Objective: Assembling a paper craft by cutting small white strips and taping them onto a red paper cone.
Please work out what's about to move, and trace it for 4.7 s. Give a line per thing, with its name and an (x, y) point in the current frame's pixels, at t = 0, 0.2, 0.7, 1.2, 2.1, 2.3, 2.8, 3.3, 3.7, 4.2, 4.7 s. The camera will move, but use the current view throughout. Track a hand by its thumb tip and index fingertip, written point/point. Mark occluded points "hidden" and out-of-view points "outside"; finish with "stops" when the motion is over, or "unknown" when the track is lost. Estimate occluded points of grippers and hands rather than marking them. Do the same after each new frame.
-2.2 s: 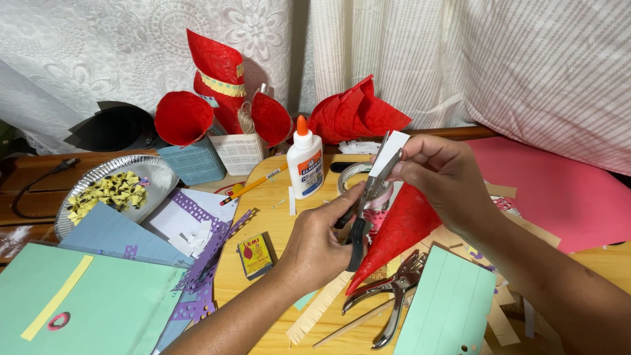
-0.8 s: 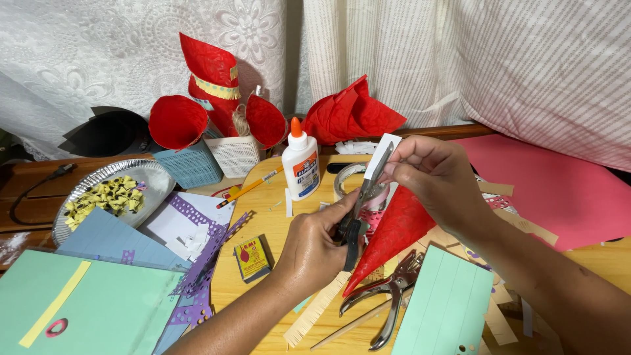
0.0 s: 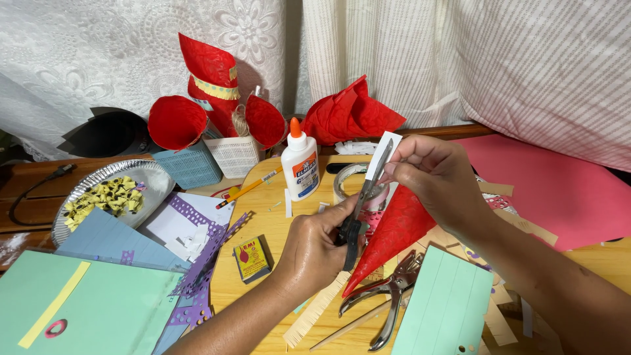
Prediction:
black-handled scissors: (361, 201) (361, 201) (363, 199) (363, 199) (362, 203) (362, 204) (363, 204) (363, 203) (362, 202) (337, 177) (392, 139)
small white tape strip: (385, 157) (385, 156) (385, 155) (385, 155) (379, 157) (378, 158) (381, 158) (384, 158) (379, 163) (404, 168) (395, 188)
left hand: (365, 238)/(365, 194) (366, 238)/(370, 193) (367, 238)/(372, 195) (369, 240)/(369, 195) (373, 247)/(362, 183) (368, 248)/(356, 182) (360, 247)/(353, 179) (361, 247)/(356, 178) (372, 247)/(361, 182) (351, 213)/(342, 175) (370, 185)/(385, 134)
right hand: (391, 170)/(384, 173) (389, 171)/(383, 174) (386, 167)/(384, 174) (390, 170)/(383, 170) (382, 168)/(381, 175) (383, 168)/(380, 173) (397, 157)/(381, 155) (401, 152)/(400, 145) (400, 156)/(399, 154) (427, 140)/(410, 159) (407, 175)/(397, 184)

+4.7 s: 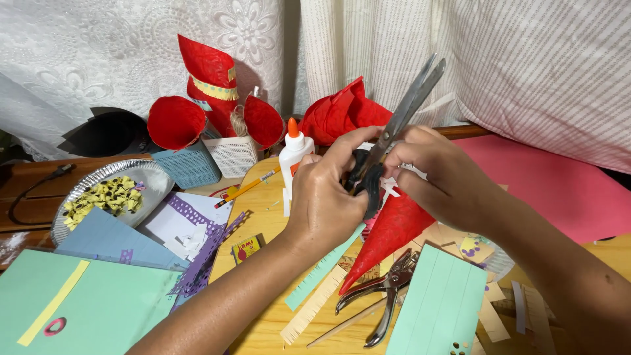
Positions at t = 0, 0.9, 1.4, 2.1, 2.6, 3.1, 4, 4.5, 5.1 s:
black-handled scissors: (386, 138) (314, 128) (335, 148) (372, 178) (373, 182) stops
small white tape strip: (390, 186) (382, 134) (395, 134) (415, 121) (408, 130) (407, 130) (409, 129) (411, 131) (412, 126)
left hand: (366, 183)/(380, 133) (360, 160)/(340, 128) (364, 192)/(351, 139) (369, 228)/(368, 167) (368, 229)/(367, 169) (364, 226)/(367, 170) (366, 217)/(371, 168) (367, 217)/(373, 167) (378, 239)/(383, 183)
right hand: (402, 173)/(392, 182) (379, 159)/(371, 154) (386, 157)/(383, 155) (399, 146)/(398, 143) (398, 153)/(392, 148) (407, 156)/(402, 151) (400, 153)/(397, 152) stops

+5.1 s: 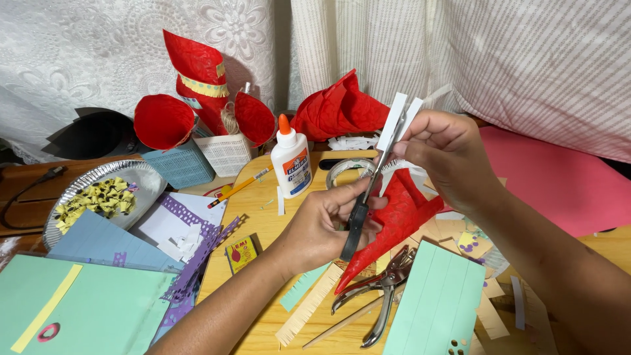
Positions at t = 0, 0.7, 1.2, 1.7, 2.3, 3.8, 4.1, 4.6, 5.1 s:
black-handled scissors: (373, 179) (371, 184) (374, 186) (336, 177) (339, 190) (352, 182) stops
small white tape strip: (408, 120) (406, 137) (402, 141) (441, 88) (395, 120) (359, 164) (367, 179) (366, 234) (352, 248)
white tape strip offcut: hidden (400, 129) (396, 128) (360, 135) (371, 162) hidden hidden (373, 166) (373, 166)
red paper cone: (396, 219) (396, 219) (396, 219) (396, 219) (396, 219) (396, 219) (380, 220) (367, 246) (350, 255)
left hand: (375, 238)/(379, 180) (370, 231)/(378, 173) (373, 242)/(383, 180) (324, 213)/(325, 177) (315, 218)/(319, 199) (341, 184)/(340, 189) (345, 189)/(335, 197) (349, 224)/(342, 227) (336, 236)/(343, 244)
right hand: (393, 146)/(390, 145) (407, 140)/(396, 154) (409, 140)/(405, 152) (438, 104)/(435, 109) (405, 155)/(389, 139) (414, 167)/(452, 176) (418, 216)/(398, 214) (385, 230)/(356, 209) (362, 239)/(343, 224)

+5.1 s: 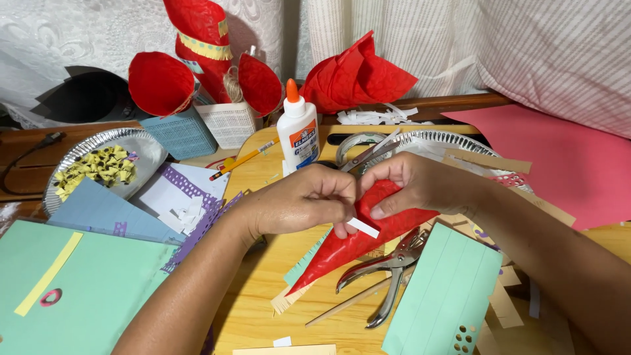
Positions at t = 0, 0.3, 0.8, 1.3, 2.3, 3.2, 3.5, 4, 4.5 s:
red paper cone: (360, 235) (354, 236) (351, 238) (352, 242) stops
right hand: (372, 217)/(352, 201) (368, 226)/(348, 199) (371, 217)/(356, 208) (368, 218)/(348, 209) (368, 224)/(350, 216) (369, 232)/(350, 218) (371, 234)/(352, 218) stops

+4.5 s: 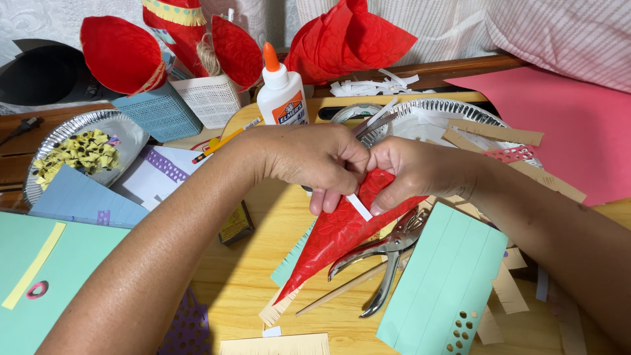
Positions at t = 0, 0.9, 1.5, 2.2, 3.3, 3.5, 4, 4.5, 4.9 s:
small white tape strip: (359, 206) (357, 202) (355, 202) (355, 203) (363, 172) (375, 141) (379, 123) (382, 118) (381, 117)
red paper cone: (344, 227) (342, 223) (340, 222) (340, 222) (347, 192) (355, 159) (367, 133) (369, 126) (369, 124)
left hand: (345, 190)/(359, 202) (340, 188)/(342, 194) (332, 187)/(325, 191) (335, 186)/(326, 192) (338, 134)/(314, 126) (343, 153)/(333, 142) (349, 188)/(346, 163) (348, 178)/(348, 152) (349, 177)/(350, 145)
right hand: (366, 218)/(350, 201) (369, 218)/(324, 152) (366, 219)/(329, 124) (365, 219)/(330, 125) (378, 196)/(347, 91) (384, 170)/(371, 51) (390, 143)/(380, 41) (397, 149)/(388, 30) (398, 146)/(387, 29)

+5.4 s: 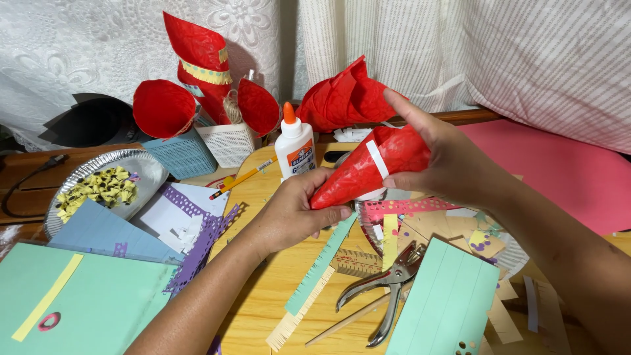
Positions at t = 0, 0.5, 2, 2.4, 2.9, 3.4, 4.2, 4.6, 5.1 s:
small white tape strip: (378, 161) (378, 162) (383, 170) (382, 178) (387, 178) (391, 177) (499, 140) (478, 154) (487, 148)
red paper cone: (368, 168) (368, 169) (367, 171) (364, 174) (367, 172) (366, 174) (464, 142) (449, 161) (463, 156)
left hand: (350, 214)/(352, 189) (351, 214)/(351, 191) (351, 215)/(352, 181) (353, 217)/(352, 184) (355, 218)/(354, 176) (355, 213)/(359, 180) (322, 177)/(328, 173) (340, 174)/(347, 180) (358, 163)/(363, 171)
right hand: (392, 186)/(386, 91) (395, 181)/(386, 88) (392, 170)/(385, 87) (383, 173)/(382, 94) (381, 175)/(389, 86) (385, 163)/(375, 99) (489, 118)/(455, 62) (474, 147)/(441, 86) (482, 140)/(456, 75)

